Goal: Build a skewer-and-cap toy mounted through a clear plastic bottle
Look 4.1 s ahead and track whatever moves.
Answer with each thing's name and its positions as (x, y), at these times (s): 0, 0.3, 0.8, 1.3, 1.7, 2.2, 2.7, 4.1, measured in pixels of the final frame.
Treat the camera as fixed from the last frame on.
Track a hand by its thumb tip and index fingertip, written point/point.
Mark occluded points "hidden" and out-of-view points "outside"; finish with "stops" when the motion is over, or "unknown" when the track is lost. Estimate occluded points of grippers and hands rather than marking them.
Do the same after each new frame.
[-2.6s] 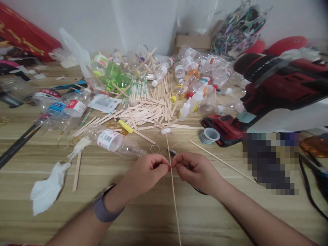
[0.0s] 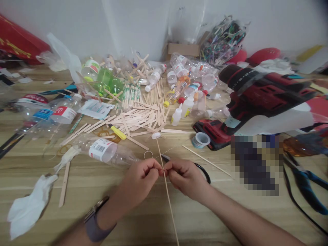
left hand: (156, 171)/(160, 178) (158, 172)/(160, 180) (159, 171)/(160, 179) (160, 169)/(159, 174) (155, 174)/(160, 176) (154, 173)/(158, 178) (157, 171)/(161, 178) (163, 166)/(169, 168)
right hand: (169, 175)/(164, 179) (170, 177)/(165, 182) (170, 176)/(164, 181) (171, 172)/(161, 175) (170, 174)/(161, 177) (169, 174)/(162, 179) (171, 174)/(164, 180) (159, 171)/(164, 172)

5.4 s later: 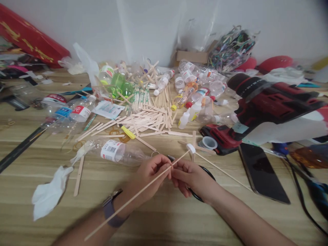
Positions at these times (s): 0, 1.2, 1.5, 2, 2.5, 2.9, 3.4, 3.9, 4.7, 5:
wooden skewer with white cap: (145, 188) (134, 180) (147, 186) (166, 191) (169, 188) (170, 187) (168, 186) (162, 185) (165, 188) (165, 188)
white glue bottle with yellow label: (184, 119) (186, 117) (197, 120) (185, 156) (184, 151) (183, 151) (183, 149) (190, 150) (194, 151) (192, 155)
left hand: (173, 164)/(171, 173) (153, 148)/(154, 153) (156, 152)/(159, 157) (168, 165)/(170, 170) (170, 164)/(169, 169) (172, 166)/(171, 169) (170, 164)/(169, 168) (163, 162)/(163, 166) (165, 165)/(166, 167) (165, 164)/(167, 167)
right hand: (166, 170)/(170, 175) (183, 124)/(186, 122) (190, 127)/(197, 124) (183, 159)/(178, 147) (180, 156)/(179, 148) (182, 154)/(179, 148) (182, 154)/(178, 148) (192, 152)/(192, 146) (194, 154)/(191, 146) (190, 160)/(191, 149)

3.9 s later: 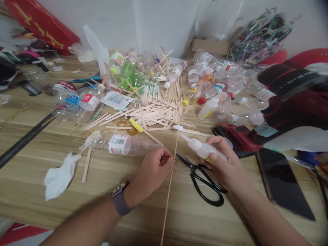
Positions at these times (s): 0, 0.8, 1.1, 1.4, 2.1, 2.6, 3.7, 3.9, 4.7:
white glue bottle with yellow label: (206, 150) (212, 153) (210, 157) (208, 160) (206, 164) (205, 166) (206, 167) stops
right hand: (207, 152)/(206, 145) (210, 155)/(206, 146) (205, 162)/(206, 149) (199, 167)/(203, 151) (197, 174)/(201, 155) (196, 174)/(199, 157) stops

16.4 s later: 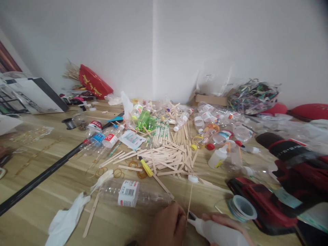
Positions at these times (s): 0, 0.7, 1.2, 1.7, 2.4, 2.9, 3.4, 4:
wooden skewer with white cap: (188, 213) (188, 213) (188, 215) (185, 224) outside stops
white glue bottle with yellow label: hidden hidden hidden (222, 241) (230, 240) (226, 242) stops

